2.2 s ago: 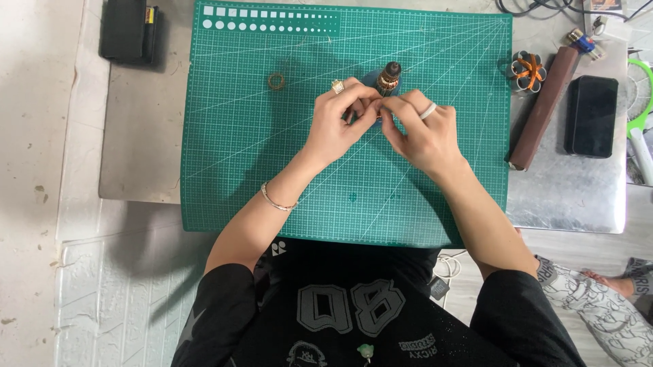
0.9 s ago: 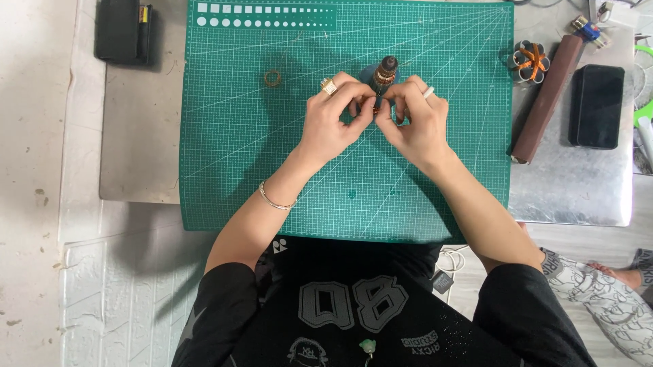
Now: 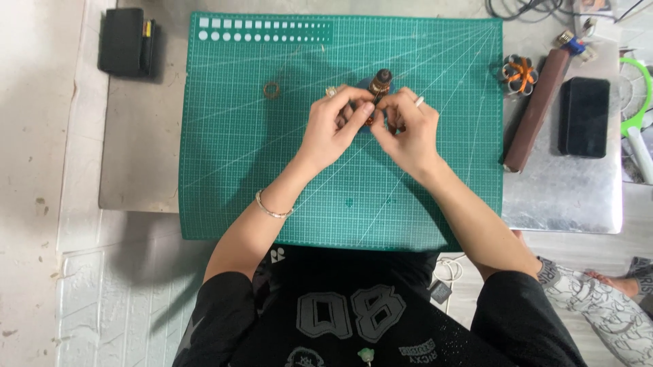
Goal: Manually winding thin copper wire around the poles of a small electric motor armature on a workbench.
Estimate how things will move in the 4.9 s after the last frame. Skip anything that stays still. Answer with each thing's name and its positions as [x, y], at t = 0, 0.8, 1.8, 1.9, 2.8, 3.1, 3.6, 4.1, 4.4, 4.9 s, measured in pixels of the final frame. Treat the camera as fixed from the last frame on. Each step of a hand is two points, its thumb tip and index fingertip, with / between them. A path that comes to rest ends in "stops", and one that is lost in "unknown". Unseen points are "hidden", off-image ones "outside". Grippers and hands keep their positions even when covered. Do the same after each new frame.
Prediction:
right hand: [381, 108]/[380, 111] [374, 103]/[370, 101] [369, 103]/[367, 100] [369, 104]/[367, 100] [380, 101]/[375, 99] [379, 101]/[374, 100] [369, 107]/[367, 104] [369, 109]/[370, 108] [371, 108]/[368, 107] [377, 110]/[378, 113]

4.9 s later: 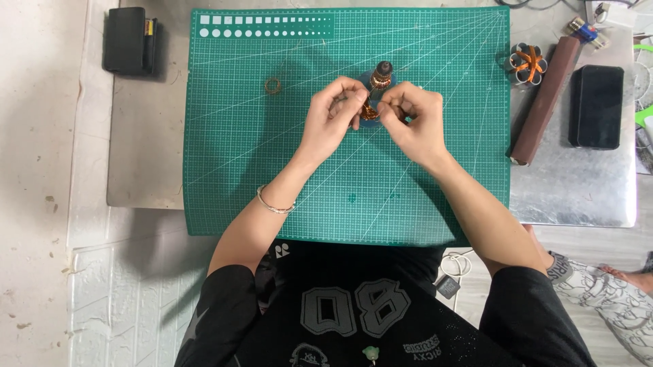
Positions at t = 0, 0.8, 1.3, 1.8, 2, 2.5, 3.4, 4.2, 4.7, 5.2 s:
right hand: [380, 104]/[380, 107] [377, 93]/[372, 90] [382, 94]/[372, 91] [377, 90]/[371, 95] [379, 90]/[372, 95] [383, 88]/[377, 92] [386, 92]/[380, 92] stops

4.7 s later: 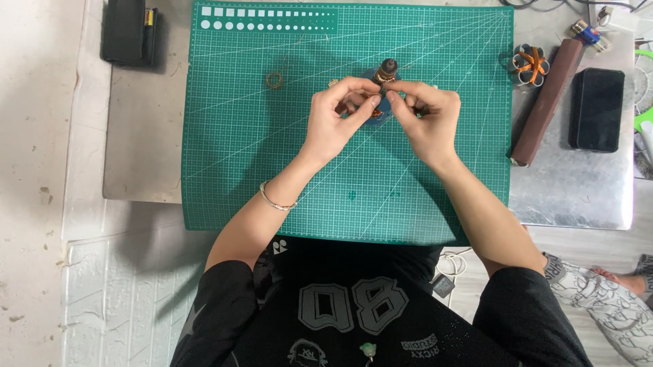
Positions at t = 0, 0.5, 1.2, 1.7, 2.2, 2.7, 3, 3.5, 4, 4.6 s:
left hand: [375, 100]/[379, 91] [375, 100]/[380, 89] [374, 97]/[378, 87] [378, 92]/[378, 87] [379, 93]/[377, 90] [378, 94]/[378, 90] [375, 86]/[379, 86] [374, 95]/[375, 100] [375, 99]/[374, 100] [363, 89]/[362, 95]
right hand: [390, 93]/[385, 86] [390, 93]/[385, 85] [391, 92]/[385, 86] [388, 93]/[383, 86] [386, 94]/[383, 86] [387, 94]/[383, 87] [394, 90]/[390, 87] [386, 93]/[383, 93] [374, 103]/[381, 107] [381, 102]/[385, 108]

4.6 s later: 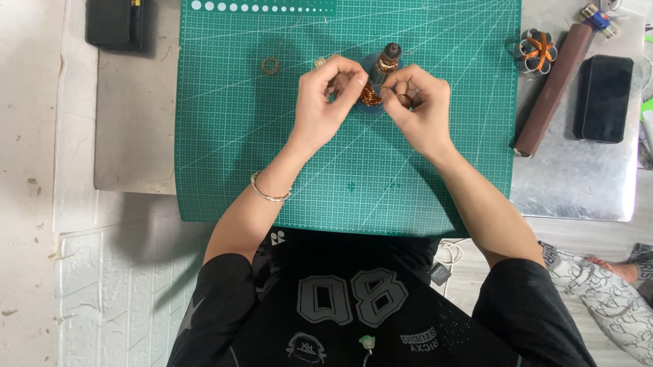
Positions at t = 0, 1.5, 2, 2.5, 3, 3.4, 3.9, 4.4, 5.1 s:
thin copper wire: [374, 85] [383, 87] [382, 89] [385, 81] [387, 81] [388, 82] [385, 83] stops
left hand: [365, 75]/[364, 82] [377, 85]/[388, 78] [379, 87]/[393, 82] [372, 78]/[379, 90] [372, 78]/[378, 90] [377, 82]/[376, 95] [372, 86]/[373, 84] stops
right hand: [383, 90]/[387, 96] [383, 91]/[384, 95] [380, 94]/[382, 100] [394, 82]/[393, 87] [399, 80]/[396, 85] [402, 80]/[398, 83] [396, 83]/[394, 84] [396, 85]/[392, 85] [395, 84]/[396, 93]

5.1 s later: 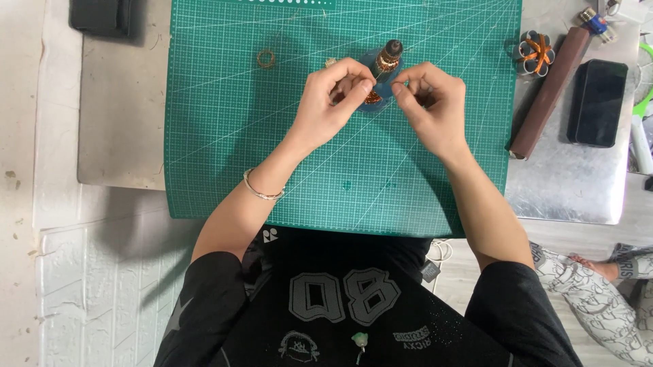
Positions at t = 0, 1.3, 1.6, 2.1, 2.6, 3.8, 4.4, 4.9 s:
left hand: [372, 83]/[374, 87] [378, 81]/[378, 81] [380, 81]/[378, 85] [364, 75]/[368, 72] [378, 82]/[379, 85] [379, 84]/[381, 83] [375, 77]/[374, 82] [382, 80]/[378, 86]
right hand: [395, 83]/[396, 92] [389, 85]/[388, 90] [387, 87]/[388, 93] [386, 84]/[387, 91] [385, 83]/[387, 91] [411, 76]/[400, 79] [413, 77]/[403, 79] [406, 79]/[398, 81]

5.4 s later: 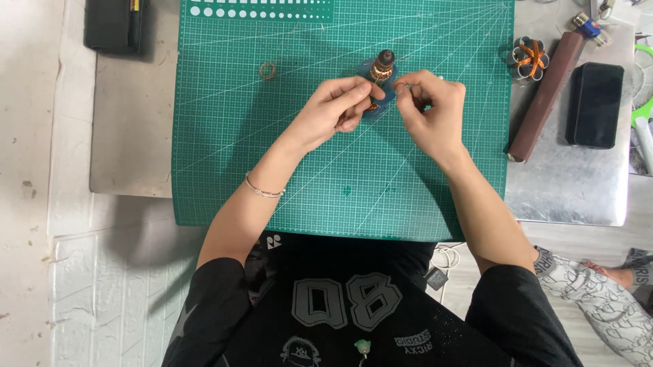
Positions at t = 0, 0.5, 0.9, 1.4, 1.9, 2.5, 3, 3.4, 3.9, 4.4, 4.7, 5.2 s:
thin copper wire: [386, 85] [382, 86] [384, 87] [382, 87] [382, 87] [384, 87] [384, 87] [384, 88] [376, 91] [370, 95] [371, 92] [375, 93]
left hand: [368, 87]/[382, 95] [366, 84]/[375, 88] [371, 89]/[370, 90] [364, 82]/[366, 90] [362, 84]/[381, 91] [369, 85]/[386, 88] [373, 85]/[380, 92] [374, 92]/[372, 99] [370, 92]/[363, 102] [362, 88]/[369, 94] stops
right hand: [404, 83]/[394, 85] [398, 87]/[389, 91] [398, 89]/[390, 91] [397, 88]/[389, 91] [395, 88]/[392, 97] [396, 88]/[388, 90] [396, 89]/[388, 92] [397, 89]/[388, 92] [386, 95]/[380, 97] [375, 101]/[371, 98] [376, 97]/[374, 93] [378, 91]/[375, 96]

